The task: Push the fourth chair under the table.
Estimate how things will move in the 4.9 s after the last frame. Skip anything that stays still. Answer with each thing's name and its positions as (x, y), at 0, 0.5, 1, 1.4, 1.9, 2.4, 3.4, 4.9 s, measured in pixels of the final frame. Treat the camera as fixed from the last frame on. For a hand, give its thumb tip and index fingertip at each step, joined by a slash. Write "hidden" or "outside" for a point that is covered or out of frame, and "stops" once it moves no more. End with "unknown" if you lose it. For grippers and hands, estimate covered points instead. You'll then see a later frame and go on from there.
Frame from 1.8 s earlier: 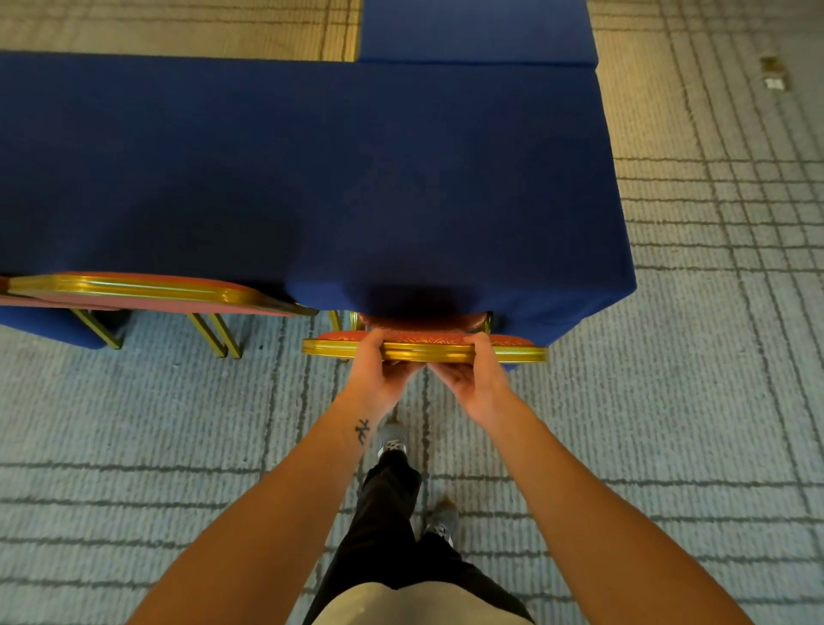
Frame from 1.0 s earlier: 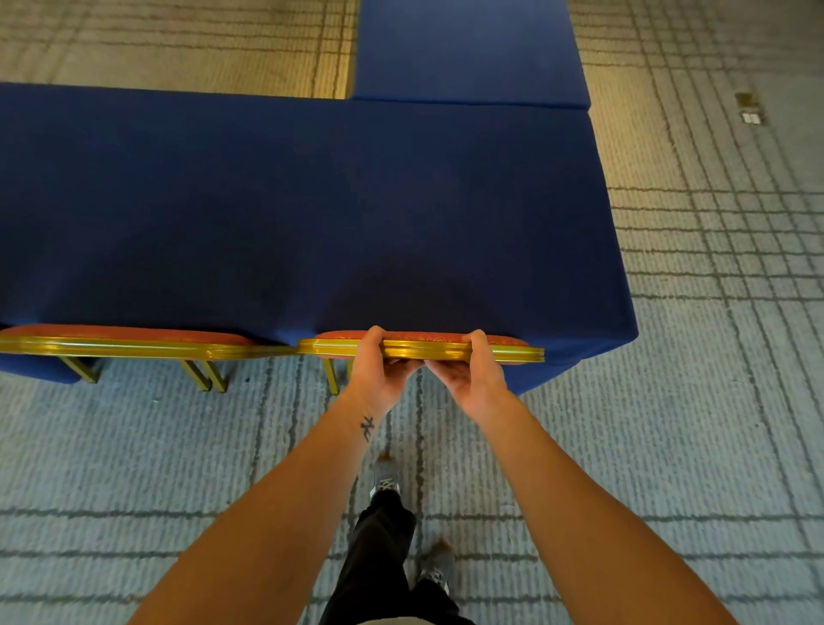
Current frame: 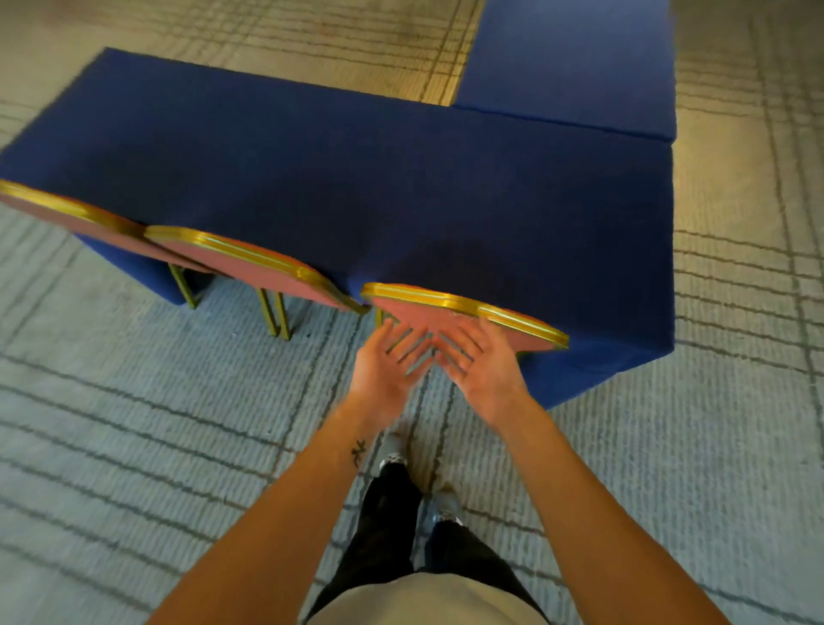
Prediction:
left hand: (393, 324)/(414, 327) (135, 449)/(188, 422) outside outside outside outside outside outside
right hand: (476, 319)/(452, 323) (287, 379)/(267, 389) outside outside outside outside outside outside

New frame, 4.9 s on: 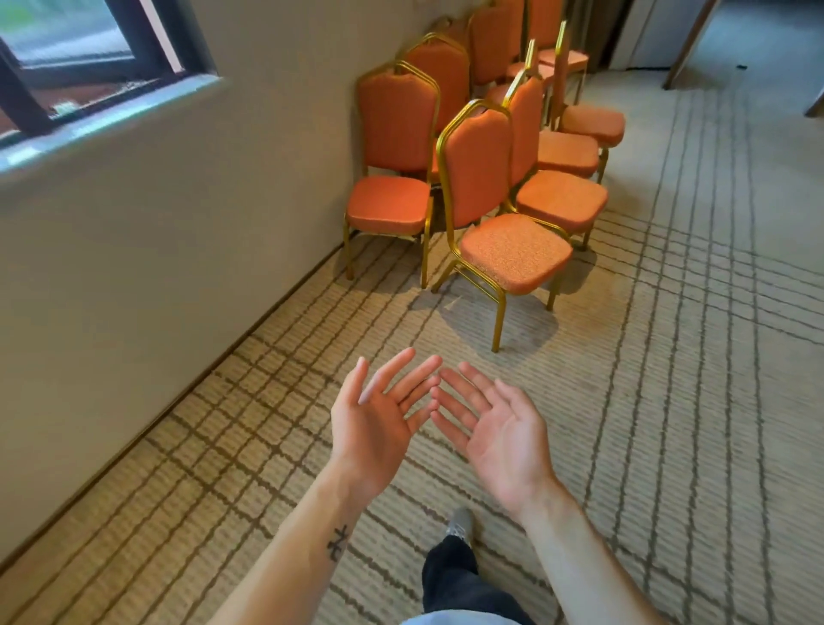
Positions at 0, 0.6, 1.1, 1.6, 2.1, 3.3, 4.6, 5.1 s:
orange banquet chair with gold frame: (497, 225) (497, 225) (497, 225) (497, 225) (497, 225) (497, 225) (530, 250) (549, 266)
left hand: (370, 356)/(413, 354) (356, 201)/(386, 208) (342, 126)/(369, 135) (382, 85)/(402, 96) (415, 73)/(431, 84) (463, 87)/(471, 99) (572, 86)/(577, 97) (609, 120)/(631, 117)
right hand: (498, 380)/(463, 369) (436, 211)/(417, 217) (413, 134)/(399, 138) (442, 94)/(430, 99) (465, 84)/(455, 90) (475, 97)/(473, 103) (563, 104)/(577, 98) (610, 115)/(619, 117)

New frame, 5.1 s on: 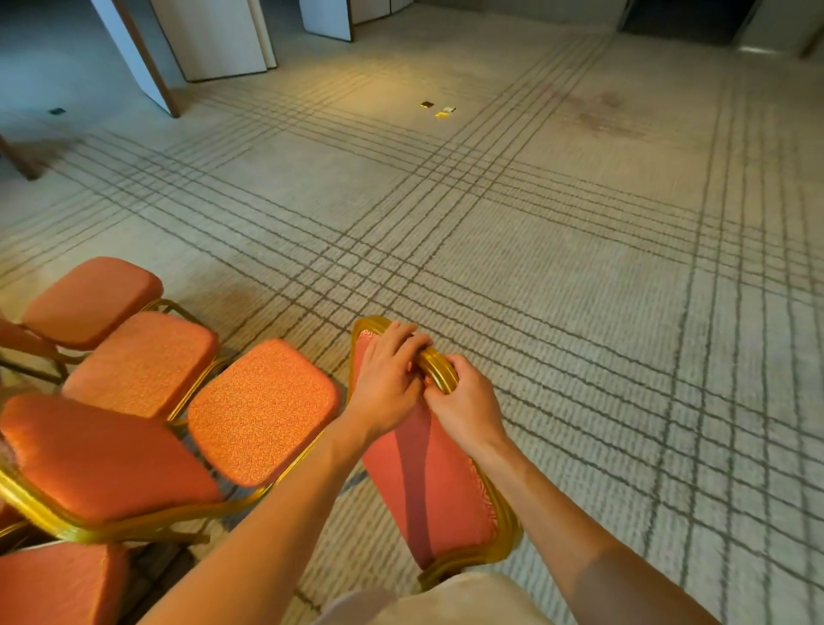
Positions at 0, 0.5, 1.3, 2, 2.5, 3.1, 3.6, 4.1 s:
orange banquet chair with gold frame: (431, 470) (424, 459) (473, 448) (481, 399) (491, 392) (587, 401) (701, 442) (809, 509)
left hand: (415, 379)/(429, 344) (404, 353)/(404, 344) (478, 355)/(456, 360) (495, 263)/(478, 268) (501, 258)/(483, 259) (681, 276)/(662, 256) outside outside
right hand: (426, 381)/(430, 364) (420, 371)/(414, 359) (494, 364)/(508, 348) (523, 277)/(536, 272) (526, 275)/(543, 268) (730, 280)/(750, 293) outside outside

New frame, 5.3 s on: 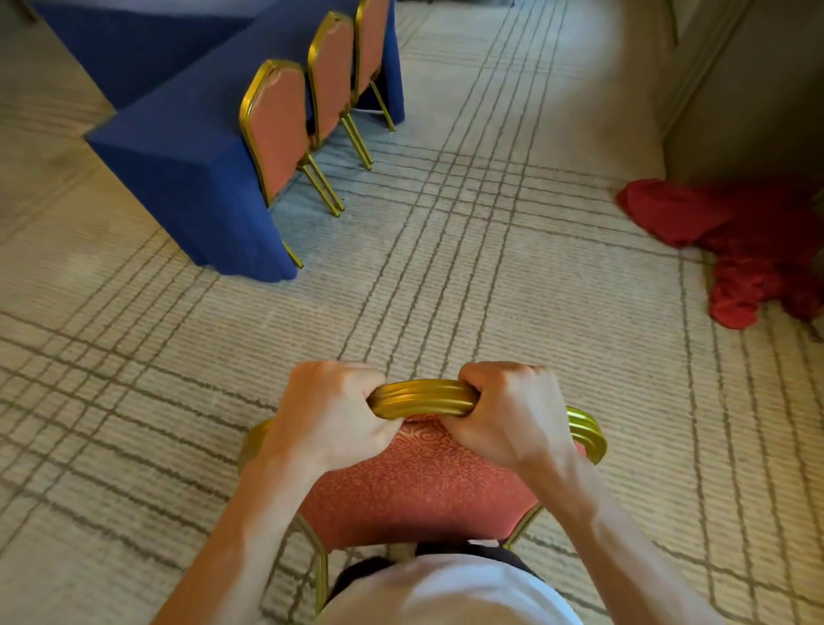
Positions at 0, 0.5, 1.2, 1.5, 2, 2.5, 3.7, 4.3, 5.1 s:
orange banquet chair with gold frame: (422, 483) (442, 298) (448, 127) (465, 101) (488, 44) (481, 14) outside outside outside
left hand: (398, 404)/(365, 410) (420, 266)/(400, 254) (437, 111)/(420, 98) (454, 86)/(437, 78) (475, 33)/(464, 24) (473, 8)/outside outside outside outside
right hand: (443, 399)/(479, 402) (453, 262)/(480, 251) (461, 109)/(475, 99) (476, 81)/(489, 77) (494, 32)/(503, 28) (487, 4)/outside outside outside outside

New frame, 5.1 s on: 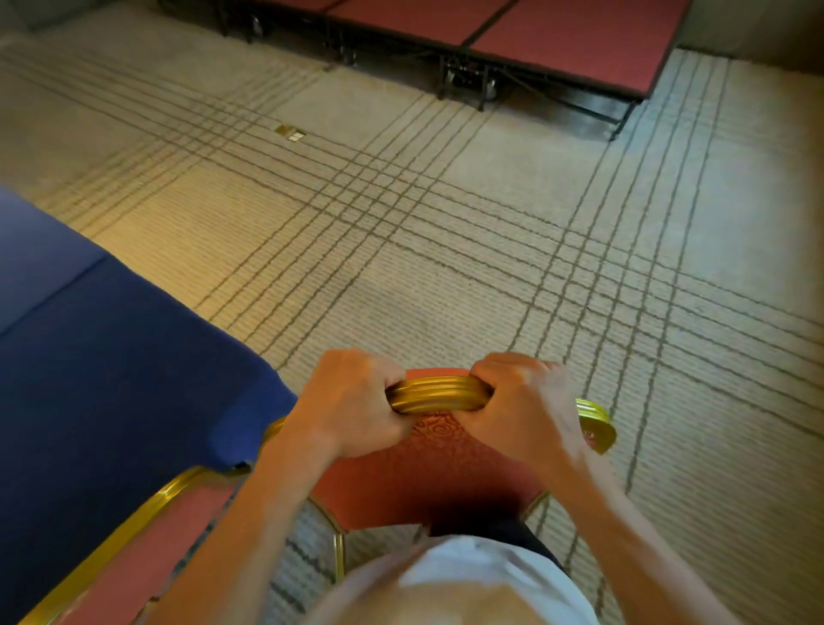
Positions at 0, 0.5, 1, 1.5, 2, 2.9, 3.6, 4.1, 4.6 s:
orange banquet chair with gold frame: (431, 464) (416, 343) (361, 237) (315, 190) (266, 144) (135, 124) (69, 137) (49, 155) (41, 182)
left hand: (408, 406)/(381, 405) (385, 249)/(362, 241) (315, 143)/(297, 140) (268, 94)/(248, 88) (212, 58)/(192, 42) (53, 47)/(31, 33) outside outside outside
right hand: (456, 393)/(481, 395) (419, 231)/(437, 231) (341, 134)/(352, 126) (290, 91)/(300, 80) (223, 39)/(236, 39) (61, 26)/(72, 22) outside outside outside

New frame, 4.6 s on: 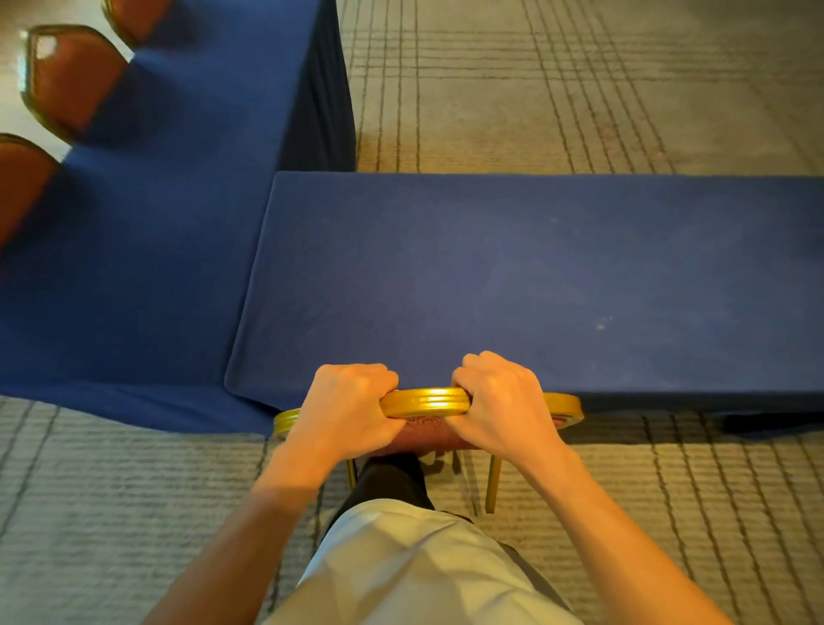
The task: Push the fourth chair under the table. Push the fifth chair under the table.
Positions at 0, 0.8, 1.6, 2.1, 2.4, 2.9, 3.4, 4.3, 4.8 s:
orange banquet chair with gold frame: (425, 430) (408, 425) (407, 419) (404, 409) (417, 403) (417, 403) (417, 403) hidden hidden
left hand: (392, 415)/(373, 411) (387, 435)/(374, 419) (391, 422)/(387, 392) (379, 436)/(385, 401) (321, 462)/(334, 419) outside outside outside outside
right hand: (447, 402)/(464, 406) (417, 432)/(420, 416) (416, 426)/(420, 417) (383, 438)/(394, 411) (345, 452)/(345, 416) outside outside outside outside

